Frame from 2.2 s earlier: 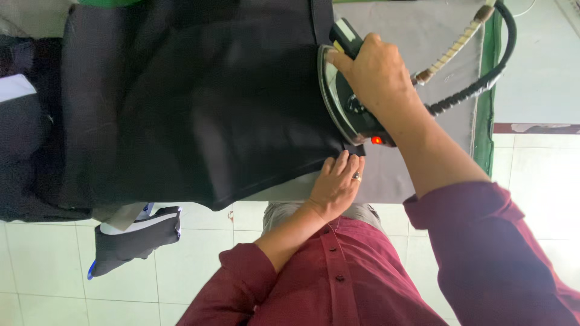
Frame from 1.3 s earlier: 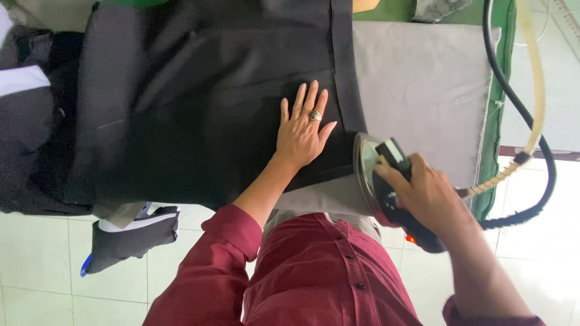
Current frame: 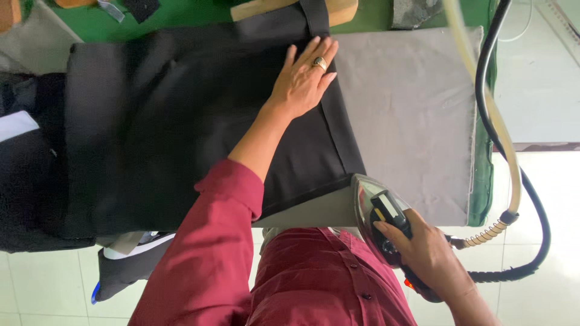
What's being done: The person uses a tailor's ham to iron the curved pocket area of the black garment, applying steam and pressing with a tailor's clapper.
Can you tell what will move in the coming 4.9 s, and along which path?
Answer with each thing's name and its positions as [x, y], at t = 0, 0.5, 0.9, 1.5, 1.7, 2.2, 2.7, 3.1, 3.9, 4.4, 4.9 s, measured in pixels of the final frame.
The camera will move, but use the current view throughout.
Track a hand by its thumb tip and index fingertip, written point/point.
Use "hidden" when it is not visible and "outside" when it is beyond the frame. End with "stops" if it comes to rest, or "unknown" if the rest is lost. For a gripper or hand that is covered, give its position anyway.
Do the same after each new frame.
steam iron: [390, 231] [348, 137] [339, 99] [356, 137] [366, 161] [370, 169] [391, 192] [409, 198] [435, 75] [445, 67] [438, 69]
black trousers with white pockets: [199, 127] [188, 129] stops
wooden tailor's clapper: [299, 7] [299, 7] [299, 7] [299, 7] outside outside [357, 141] [414, 153] [466, 160] [448, 177] [264, 188]
left hand: [333, 77]/[336, 47] [309, 155]/[289, 126] [361, 208]/[356, 173] [307, 128]/[305, 132] [249, 3]/[256, 10] [295, 34]/outside [322, 128]/[306, 86] [361, 131]/[342, 93] [383, 137]/[355, 112] [381, 134]/[356, 111] [290, 156]/[275, 130]
right hand: [402, 254]/[378, 228] [328, 110]/[358, 132] [310, 57]/[346, 79] [334, 107]/[366, 124] [348, 137]/[377, 151] [383, 168]/[355, 155] [375, 200]/[398, 189] [402, 195]/[419, 194] [475, 19]/[464, 57] [481, 23]/outside [327, 158]/[347, 133]

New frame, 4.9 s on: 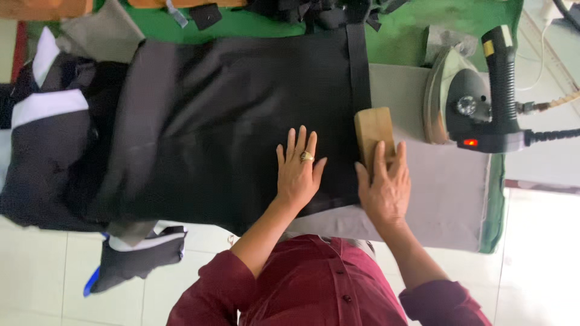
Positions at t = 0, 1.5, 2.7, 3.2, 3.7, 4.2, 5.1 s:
black trousers with white pockets: [222, 131] [222, 131] [239, 139] [227, 158] [268, 164] [240, 164] outside
wooden tailor's clapper: [378, 154] [386, 183] [394, 25] stops
left hand: [324, 163]/[316, 137] [359, 129]/[365, 100] [135, 220]/[131, 225] [129, 178]/[96, 178] [271, 166]/[255, 147] [167, 198]/[148, 183] outside
right hand: [359, 169]/[382, 147] [375, 207]/[387, 184] [369, 122]/[387, 114] unknown

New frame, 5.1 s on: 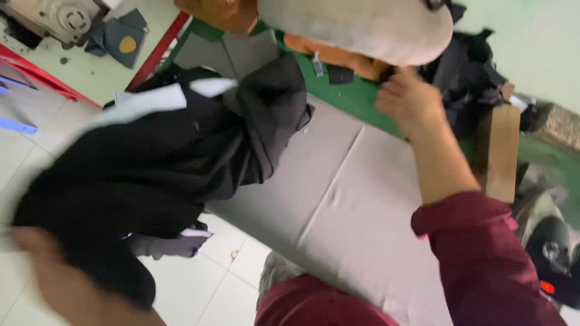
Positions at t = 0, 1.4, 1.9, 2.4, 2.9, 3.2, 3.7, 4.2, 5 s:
black trousers with white pockets: [159, 158] [358, 210] [338, 211] [321, 214] [164, 79] [311, 182] [379, 226] [381, 232] [355, 211]
beige padded tailor's ham: [358, 27] [440, 295] [433, 299] outside stops
left hand: [22, 234]/[99, 198] [438, 310]/[469, 296] [323, 297]/[326, 282] [219, 228]/[221, 207] [112, 184]/[115, 167] [303, 284]/[304, 294] outside outside/[413, 319] [322, 137]/[299, 150]
right hand: [405, 65]/[390, 81] outside/[514, 317] [480, 284]/[470, 267] [509, 267]/[507, 240] unknown

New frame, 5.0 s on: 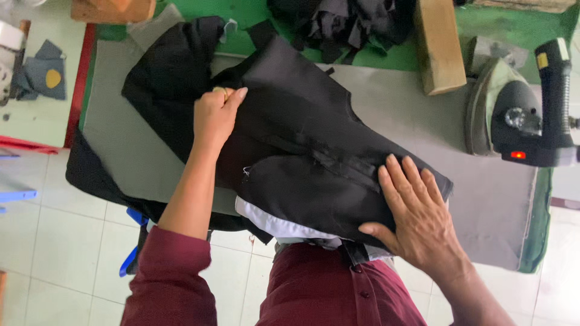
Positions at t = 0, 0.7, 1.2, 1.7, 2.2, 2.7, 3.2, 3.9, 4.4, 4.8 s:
steam iron: [515, 116] [515, 116] [515, 116] [515, 116] [529, 154] [394, 210] [344, 186] [307, 144] [255, 140] [222, 112]
black trousers with white pockets: [290, 149] [279, 140] [276, 139] [282, 142] [269, 141] [254, 137] [260, 142] [253, 150] [260, 152] [264, 153]
left hand: [242, 90]/[224, 111] [232, 68]/[225, 63] [350, 198]/[344, 167] [360, 207]/[355, 172] [357, 206]/[348, 163] [337, 179]/[315, 138] [265, 136]/[258, 110] [234, 102]/[228, 120] [221, 107]/[236, 115] [199, 127]/[222, 132]
right hand: [362, 231]/[380, 172] [356, 219]/[388, 152] [381, 243]/[384, 185] [516, 81]/[537, 83] [551, 129]/[553, 152] [417, 188]/[408, 171] [354, 165]/[399, 154] [345, 100]/[325, 99] [258, 103]/[314, 99] [201, 84]/[260, 85]

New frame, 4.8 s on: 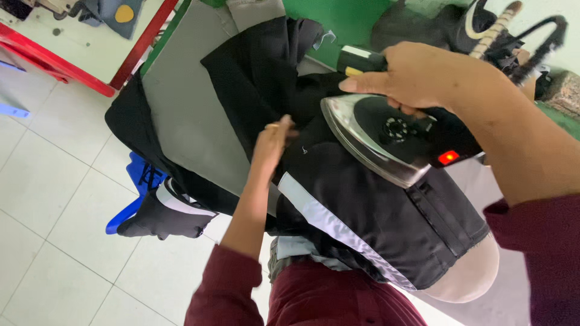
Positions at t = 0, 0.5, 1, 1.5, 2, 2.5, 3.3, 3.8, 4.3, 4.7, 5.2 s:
steam iron: [390, 129] [357, 108] [354, 106] [348, 102] [331, 92] [384, 125] [495, 220] [456, 171] [469, 171] [469, 174] [397, 123]
black trousers with white pockets: [331, 168] [333, 171] [333, 171] [333, 171] [326, 165] [333, 171] [367, 172] [339, 148] [327, 149] [334, 132] [330, 130]
small white thread: [304, 149] [304, 149] [304, 149] [265, 142] stops
left hand: [288, 123]/[298, 134] [308, 154]/[304, 153] [283, 160]/[285, 152] [259, 153]/[269, 158] [449, 265]/[453, 220] [459, 283]/[464, 232] [369, 150]/[366, 122] [347, 122]/[360, 102] [287, 105]/[290, 82] [362, 153]/[379, 111] [334, 88]/[369, 96]
right hand: [342, 91]/[401, 112] [309, 66]/[368, 90] [305, 64]/[363, 86] [301, 60]/[359, 83] [282, 52]/[331, 71] [330, 79]/[393, 107] [443, 180]/[500, 201] [451, 166]/[481, 204] [469, 149]/[494, 197] [464, 155]/[493, 199] [365, 126]/[406, 156]

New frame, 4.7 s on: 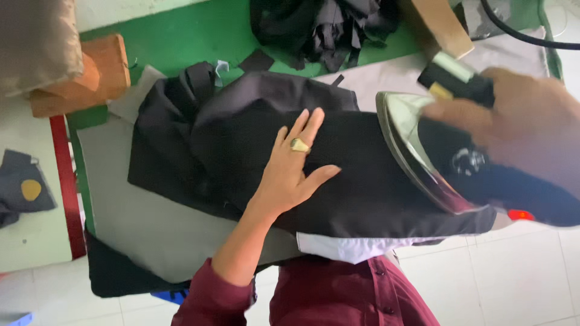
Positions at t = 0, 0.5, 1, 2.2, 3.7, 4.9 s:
steam iron: [453, 149] [363, 165] [323, 148] [443, 159] [486, 177] [547, 205]
black trousers with white pockets: [295, 163] [289, 160] [288, 168] [315, 170] stops
wooden tailor's clapper: [437, 23] [437, 23] [437, 23] [437, 23] [396, 68] [410, 152]
left hand: [335, 169]/[319, 118] [264, 131]/[298, 104] [280, 182]/[288, 171] [289, 135]/[292, 110] [401, 99]/[423, 39] [437, 187]/[477, 153]
right hand: [424, 108]/[478, 127] [322, 158]/[377, 151] [263, 141]/[314, 137] [394, 155]/[447, 146] [477, 202]/[518, 174] [543, 217]/[575, 205]

